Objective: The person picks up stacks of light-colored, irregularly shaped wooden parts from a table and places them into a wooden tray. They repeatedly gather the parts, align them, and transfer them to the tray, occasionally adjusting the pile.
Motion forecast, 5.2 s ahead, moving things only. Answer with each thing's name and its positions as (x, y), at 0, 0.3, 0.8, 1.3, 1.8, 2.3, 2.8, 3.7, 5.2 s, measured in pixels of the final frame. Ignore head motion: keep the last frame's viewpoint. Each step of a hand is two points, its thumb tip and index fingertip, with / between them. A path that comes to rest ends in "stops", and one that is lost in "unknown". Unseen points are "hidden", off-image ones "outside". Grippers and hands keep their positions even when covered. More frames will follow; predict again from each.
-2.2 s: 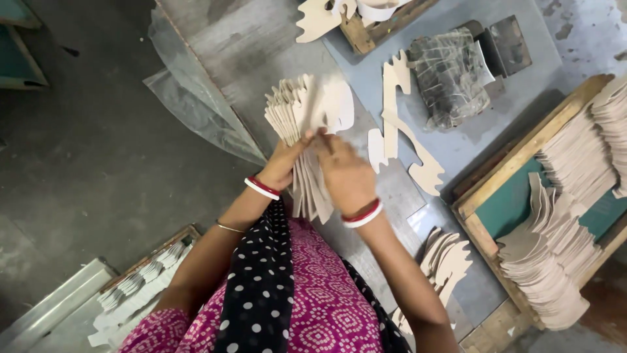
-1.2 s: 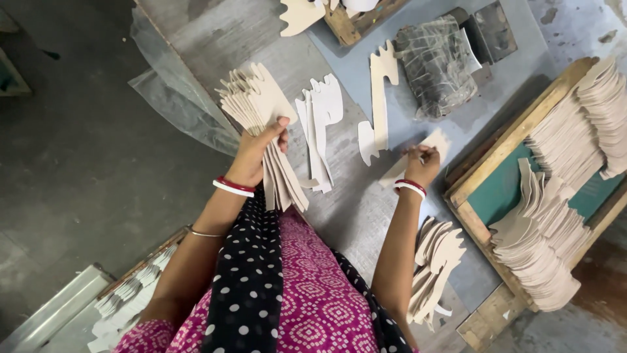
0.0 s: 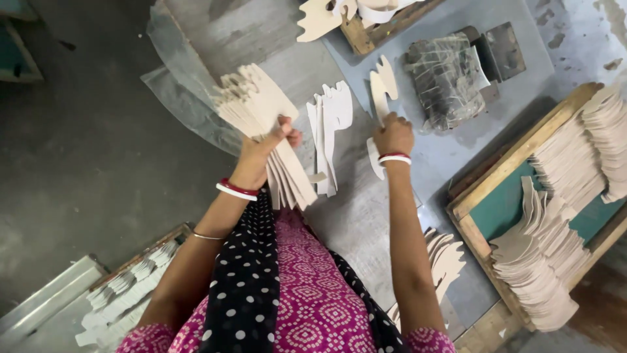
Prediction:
large bundle of beige cutouts: (267, 132) (287, 143) (267, 127) (242, 129) (246, 133) (244, 136) (246, 138) (246, 141) (277, 138)
beige notched cutout: (381, 93) (406, 83) hidden hidden hidden hidden hidden hidden hidden
white notched cutout: (374, 157) (374, 157) (374, 157) (380, 145) (336, 102) (327, 99) hidden hidden hidden
left hand: (286, 128)/(284, 121) (304, 137)/(306, 129) (278, 113)/(288, 111) (255, 111)/(256, 113) (259, 116)/(258, 116) (258, 120)/(259, 120) (260, 122)/(262, 122) (261, 124)/(264, 126) (294, 127)/(294, 128)
right hand: (381, 129)/(388, 122) (400, 100)/(403, 90) (317, 184)/(307, 167) (387, 137)/(392, 130) (340, 143)/(337, 136) (332, 146)/(333, 137) (321, 152)/(332, 144) (321, 152)/(331, 143) (322, 152)/(330, 135)

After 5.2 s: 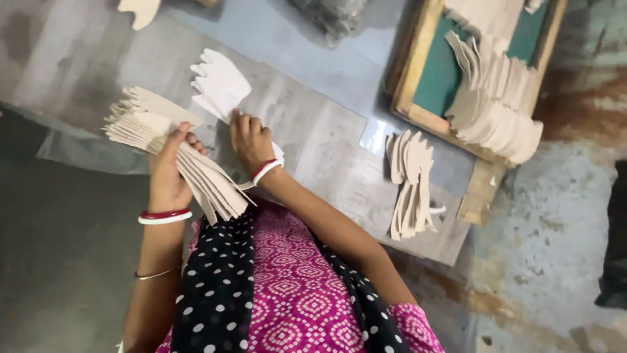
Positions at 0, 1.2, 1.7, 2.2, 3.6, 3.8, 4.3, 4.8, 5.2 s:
large bundle of beige cutouts: (176, 149) (279, 171) (267, 178) (200, 184) (69, 139) (75, 150) (83, 149) (97, 139) (100, 141)
small stack of pale cutouts: (227, 98) (434, 177) (432, 180) (432, 180) hidden hidden hidden hidden hidden
beige notched cutout: hidden hidden hidden hidden outside (163, 41) (59, 40) stops
white and beige notched cutout: hidden hidden hidden hidden outside outside (267, 7) (263, 11) (262, 13)
left hand: (186, 128)/(189, 128) (294, 151)/(291, 152) (274, 156)/(270, 156) (198, 160)/(200, 159) (72, 112)/(83, 116) (70, 120)/(79, 122) (76, 120)/(88, 121) (105, 117)/(114, 116) (118, 127)/(125, 122)
right hand: (242, 132)/(240, 110) (433, 198)/(421, 186) (441, 224)/(444, 205) (279, 111)/(283, 79) (233, 30)/(224, 12) (299, 104)/(291, 94) (269, 39)/(268, 3) (268, 36)/outside (271, 47)/(267, 12)

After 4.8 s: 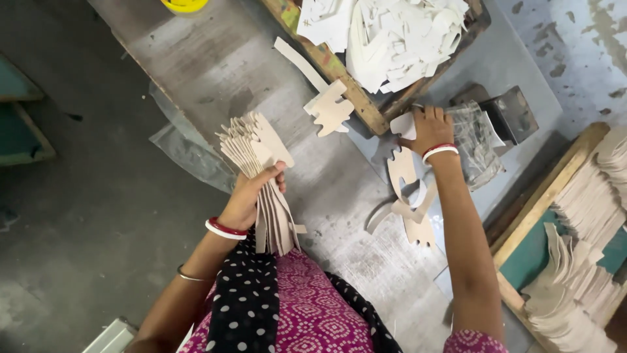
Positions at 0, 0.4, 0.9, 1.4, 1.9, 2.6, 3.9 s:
large bundle of beige cutouts: (263, 178) (271, 185) (303, 170) (301, 180) (294, 183) (295, 192) (246, 198)
white and beige notched cutout: (405, 125) (402, 125) (340, 204) (338, 204) (314, 178) (306, 162) (252, 169)
beige notched cutout: (329, 108) (329, 108) (329, 108) (329, 108) (329, 108) (329, 108) (366, 176)
left hand: (279, 167)/(281, 166) (292, 181)/(292, 177) (325, 184)/(321, 164) (315, 188)/(320, 179) (307, 175)/(314, 172) (304, 172)/(309, 177) (251, 180)/(256, 193)
right hand: (399, 142)/(414, 111) (396, 150)/(405, 125) (355, 181)/(339, 162) (339, 179)/(339, 168) (342, 208)/(350, 178) (312, 220)/(305, 187) (373, 176)/(378, 164)

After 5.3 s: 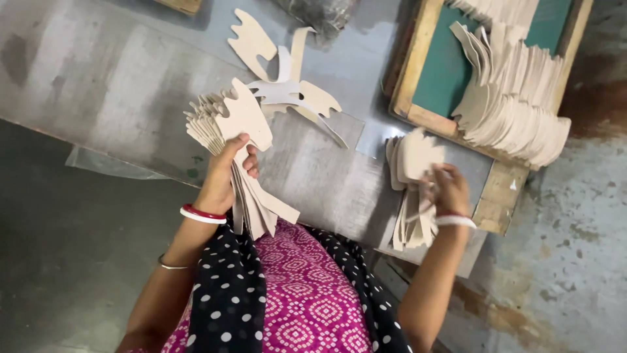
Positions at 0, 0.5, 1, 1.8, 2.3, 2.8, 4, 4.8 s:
large bundle of beige cutouts: (238, 155) (230, 157) (205, 162) (213, 163) (213, 158) (184, 146) (157, 140) (250, 125)
beige notched cutout: (253, 47) (253, 47) (253, 47) (253, 47) (253, 47) (253, 47) (138, 113) hidden
beige cutout with curled tail: (317, 100) (317, 100) (317, 100) (317, 100) (317, 100) (317, 100) (317, 100) (427, 223)
white and beige notched cutout: (245, 120) (235, 121) (205, 126) (213, 128) (212, 122) hidden hidden hidden
white and beige notched cutout: (279, 94) (279, 94) (304, 78) (421, 167) hidden hidden hidden hidden
beige notched cutout: hidden (269, 103) (269, 103) (269, 103) (270, 93) (170, 115) hidden hidden
left hand: (242, 138)/(247, 141) (236, 139)/(240, 142) (208, 147)/(214, 147) (217, 147)/(223, 154) (226, 148)/(230, 141) (194, 132)/(211, 131) (166, 131)/(172, 126) (263, 123)/(264, 120)
right hand: (437, 167)/(437, 167) (416, 164)/(452, 176) (322, 97)/(319, 91) (351, 127)/(358, 97) (302, 116)/(298, 100) (238, 184)/(223, 155) (233, 185)/(223, 167) (418, 221)/(435, 223)

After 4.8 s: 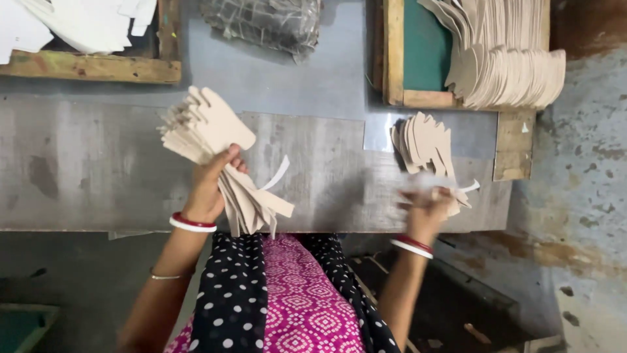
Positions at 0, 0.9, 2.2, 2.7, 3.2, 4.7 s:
large bundle of beige cutouts: (221, 157) (366, 160) (305, 151) (299, 116) stops
beige cutout with curled tail: (429, 186) (453, 134) hidden hidden hidden hidden
left hand: (232, 151)/(233, 148) (375, 155)/(377, 151) (328, 161)/(325, 146) (350, 140)/(336, 120) (335, 121)/(323, 107) (332, 120)/(323, 106)
right hand: (420, 187)/(439, 183) (447, 159)/(457, 136) (333, 199)/(314, 164) (329, 180)/(321, 148) (330, 169)/(332, 137) (343, 158)/(333, 129)

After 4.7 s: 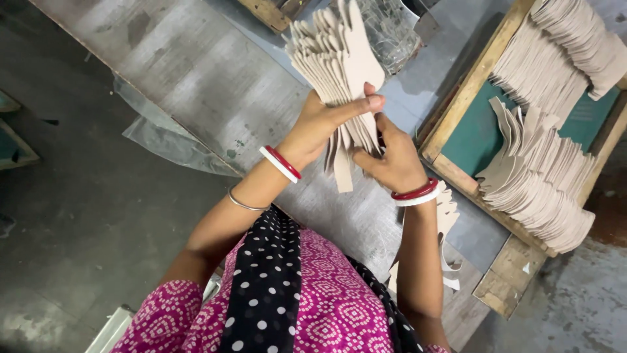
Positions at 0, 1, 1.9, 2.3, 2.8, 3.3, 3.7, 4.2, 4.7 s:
large bundle of beige cutouts: (341, 88) (354, 83) (354, 91) (355, 90) (351, 93) (354, 96) (351, 85) (344, 84) (335, 112)
left hand: (369, 103)/(369, 92) (384, 112)/(382, 94) (385, 103)/(384, 92) (383, 108)/(385, 94) (381, 107)/(381, 95) (383, 109)/(384, 97) (383, 114)/(381, 97) (374, 102)/(373, 94) (354, 123)/(351, 124)
right hand: (356, 152)/(364, 124) (371, 153)/(380, 116) (358, 153)/(367, 130) (357, 156)/(368, 129) (347, 163)/(353, 128) (349, 165)/(356, 134) (371, 153)/(391, 139) (340, 159)/(357, 127) (329, 185)/(342, 144)

